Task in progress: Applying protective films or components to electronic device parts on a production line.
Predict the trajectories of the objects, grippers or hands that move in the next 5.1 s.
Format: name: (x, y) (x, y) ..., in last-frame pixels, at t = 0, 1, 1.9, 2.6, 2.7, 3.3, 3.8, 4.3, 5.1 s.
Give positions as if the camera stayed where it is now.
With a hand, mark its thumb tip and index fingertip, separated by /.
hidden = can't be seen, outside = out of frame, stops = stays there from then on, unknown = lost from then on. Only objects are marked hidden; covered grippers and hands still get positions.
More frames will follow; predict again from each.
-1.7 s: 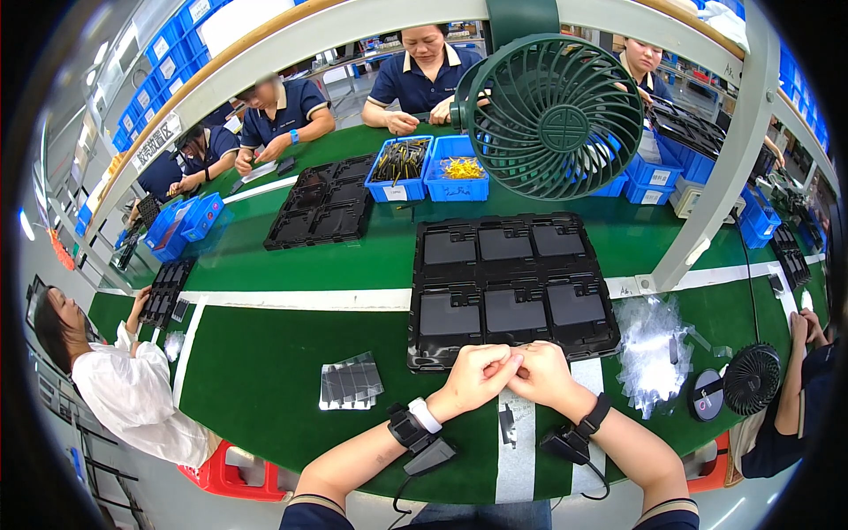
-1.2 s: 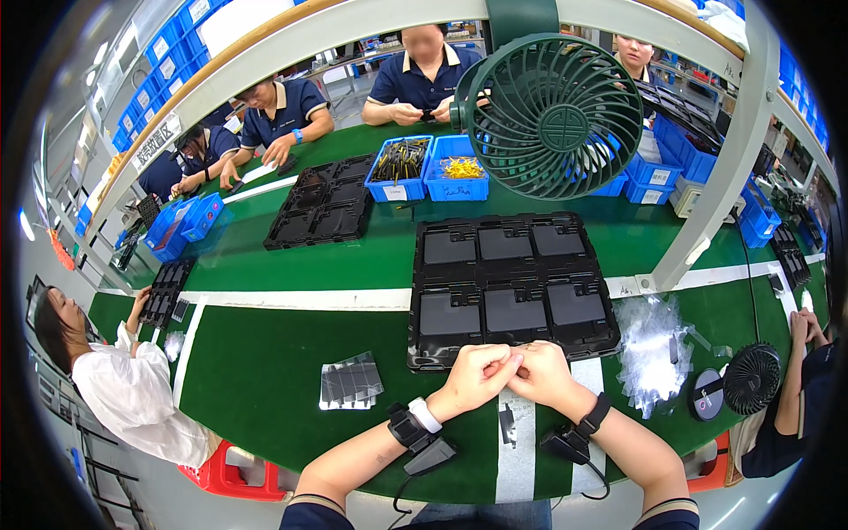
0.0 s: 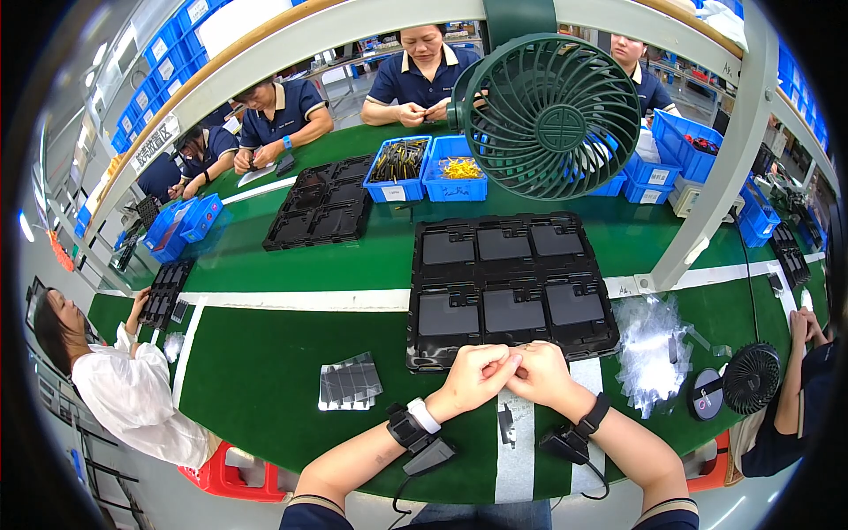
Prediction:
black six-slot plastic tray: hidden (475, 99) (475, 99) (475, 99) (434, 159) (394, 169) (301, 236) (309, 292) (313, 283)
black six-slot plastic tray: hidden hidden hidden (459, 162) (449, 169) (410, 178) (297, 246) (295, 303) (174, 335)
flat dark rectangular battery: hidden hidden hidden hidden hidden (453, 187) (378, 246) (354, 307) (336, 290)
left hand: (516, 356)/(493, 372) (524, 357)/(499, 368) (529, 360)/(500, 372) (533, 359)/(504, 371) (531, 360)/(504, 371) (532, 359)/(505, 371) (530, 369)/(517, 367) (532, 367)/(518, 367) (528, 374)/(530, 361)
right hand: (501, 372)/(503, 365) (530, 209)/(536, 199) (534, 192)/(536, 184) (533, 193)/(557, 171) (521, 181)/(521, 182) (478, 193)/(489, 192) (411, 246)/(407, 224) (381, 296)/(395, 274) (357, 270)/(365, 245)

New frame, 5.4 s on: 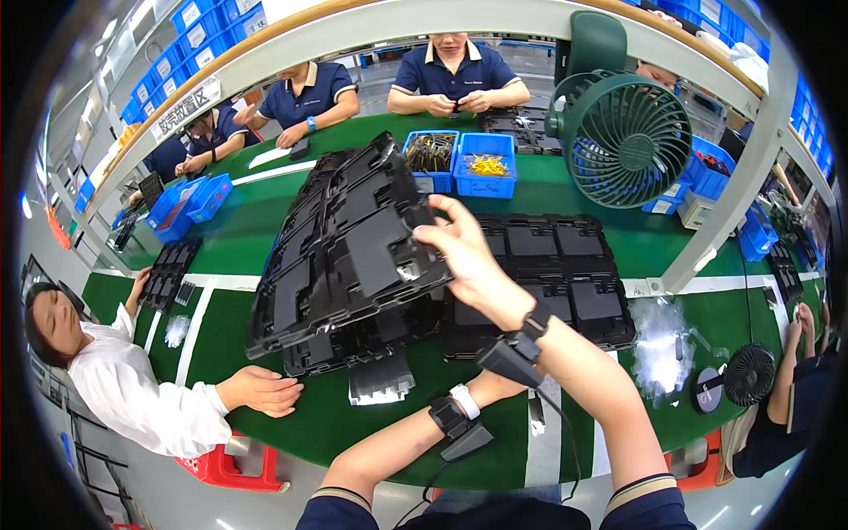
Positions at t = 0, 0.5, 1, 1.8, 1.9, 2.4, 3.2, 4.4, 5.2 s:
black six-slot plastic tray: (347, 249) (497, 258) (507, 272) (560, 282) (556, 284) (536, 275) (536, 287) stops
flat dark rectangular battery: (375, 252) (547, 278) (604, 310) (604, 310) (604, 310) (604, 310) (589, 292) (534, 378) (540, 383)
left hand: (546, 365)/(543, 358) (556, 356)/(530, 364) (556, 372)/(547, 372) (480, 339)/(480, 319) (481, 348)/(477, 330) (470, 350)/(456, 341) (522, 408)/(525, 400) (516, 372)/(513, 363) (530, 386)/(531, 381)
right hand: (415, 232)/(422, 201) (580, 259)/(578, 241) (538, 347)/(534, 314) (616, 299)/(636, 272) (624, 302)/(641, 281) (600, 315)/(607, 291) (596, 305)/(612, 285) (545, 374)/(550, 368) (549, 387)/(546, 355)

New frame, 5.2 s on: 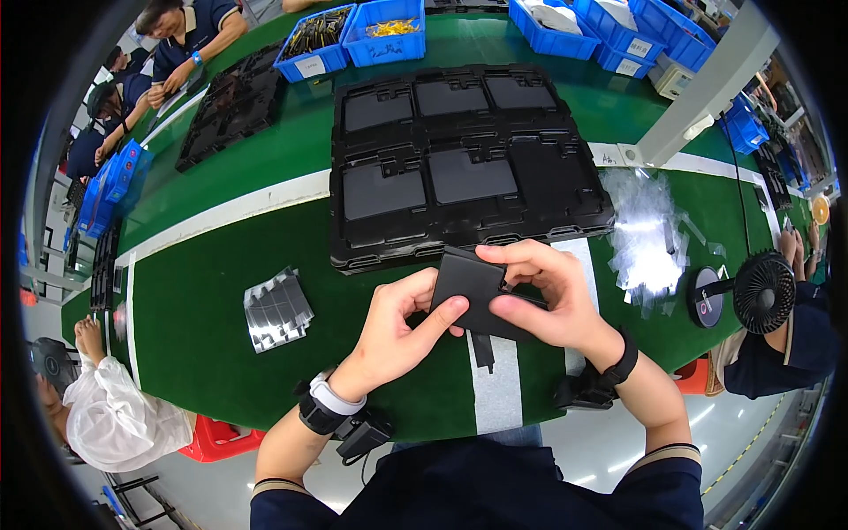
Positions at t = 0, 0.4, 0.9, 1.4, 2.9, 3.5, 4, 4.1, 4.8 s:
flat dark rectangular battery: (480, 294) (508, 331) (541, 359) (534, 368) (453, 283) (451, 290) (470, 315) (473, 313) (473, 323)
small black adhesive film strip: (482, 348) (483, 347) (484, 345) (493, 355) (459, 257) (455, 253) (478, 278) (483, 276) (487, 270)
left hand: (465, 298)/(469, 290) (479, 330)/(488, 323) (472, 347)/(470, 321) (482, 360)/(480, 334) (454, 292)/(448, 267) (446, 292)/(437, 265) (465, 317)/(462, 288) (465, 316)/(462, 286) (447, 289)/(455, 284)
right hand: (493, 299)/(481, 253) (521, 307)/(500, 274) (533, 388)/(519, 337) (532, 416)/(512, 364) (489, 289)/(489, 232) (500, 289)/(484, 251) (495, 289)/(498, 296) (484, 308)/(477, 299) (492, 318)/(474, 297)

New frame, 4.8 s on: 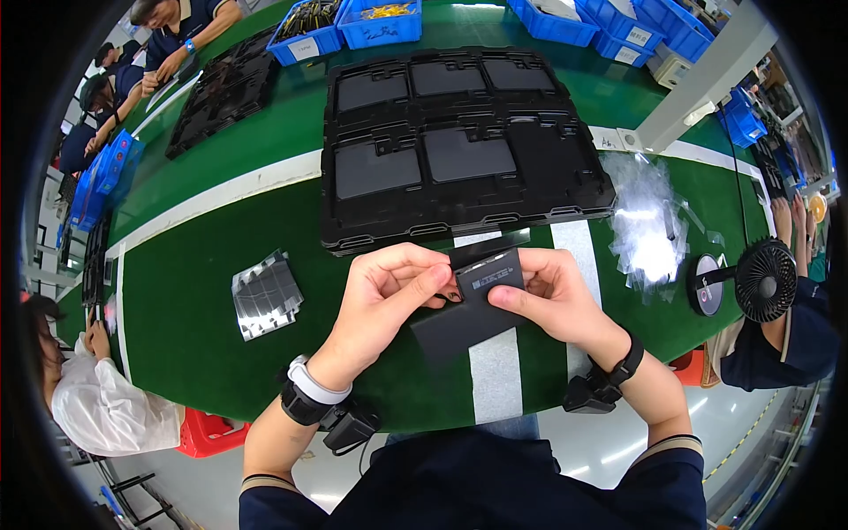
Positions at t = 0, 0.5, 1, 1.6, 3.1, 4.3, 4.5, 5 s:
flat dark rectangular battery: (470, 307) (471, 298) (467, 295) (470, 281) (451, 272) (451, 306) (431, 293) (459, 304)
small black adhesive film strip: (485, 250) (487, 245) (487, 254) (490, 262) (479, 242) (476, 293) (455, 271) hidden
left hand: (443, 271)/(451, 266) (444, 275)/(453, 265) (455, 291)/(453, 275) (458, 295)/(456, 281) (437, 263)/(430, 260) (447, 284)/(438, 282) (427, 267)/(422, 272) (438, 258)/(443, 241)
right hand: (491, 301)/(471, 280) (488, 289)/(473, 274) (485, 291)/(476, 278) (481, 288)/(486, 279) (485, 281)/(475, 238) (472, 281)/(494, 290) (486, 304)/(464, 292) (478, 288)/(454, 250)

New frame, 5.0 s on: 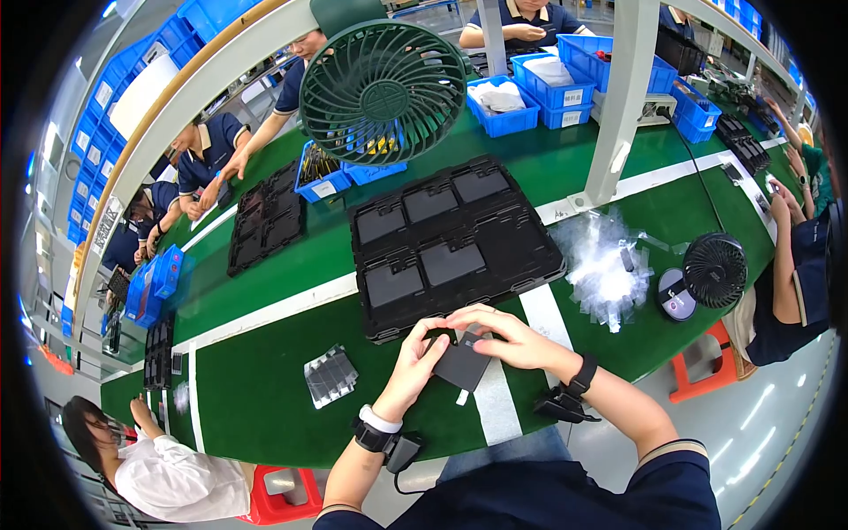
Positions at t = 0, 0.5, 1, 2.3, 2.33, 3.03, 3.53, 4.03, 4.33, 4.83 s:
flat dark rectangular battery: (460, 362) (465, 337) (472, 346) (509, 233) (510, 232) (503, 239) stops
clear sheet of black film strips: (331, 376) (331, 376) (331, 376) (331, 376) (331, 376) (331, 372) (435, 330) (449, 355) (457, 362) (465, 374)
left hand: (445, 335)/(449, 323) (443, 342)/(453, 325) (452, 352)/(442, 313) (380, 352)/(378, 345) (363, 352)/(361, 345) (337, 373)/(322, 350) (455, 347)/(436, 300) (448, 339)/(451, 329) (455, 347)/(461, 337) (469, 363)/(466, 346)
right hand: (473, 350)/(452, 327) (473, 350)/(463, 335) (472, 344)/(489, 347) (525, 250)/(529, 235) (527, 250)/(532, 235) (528, 327)/(540, 323) (467, 331)/(459, 312) (470, 331)/(465, 328) (477, 321)/(479, 322) (541, 249)/(529, 231)

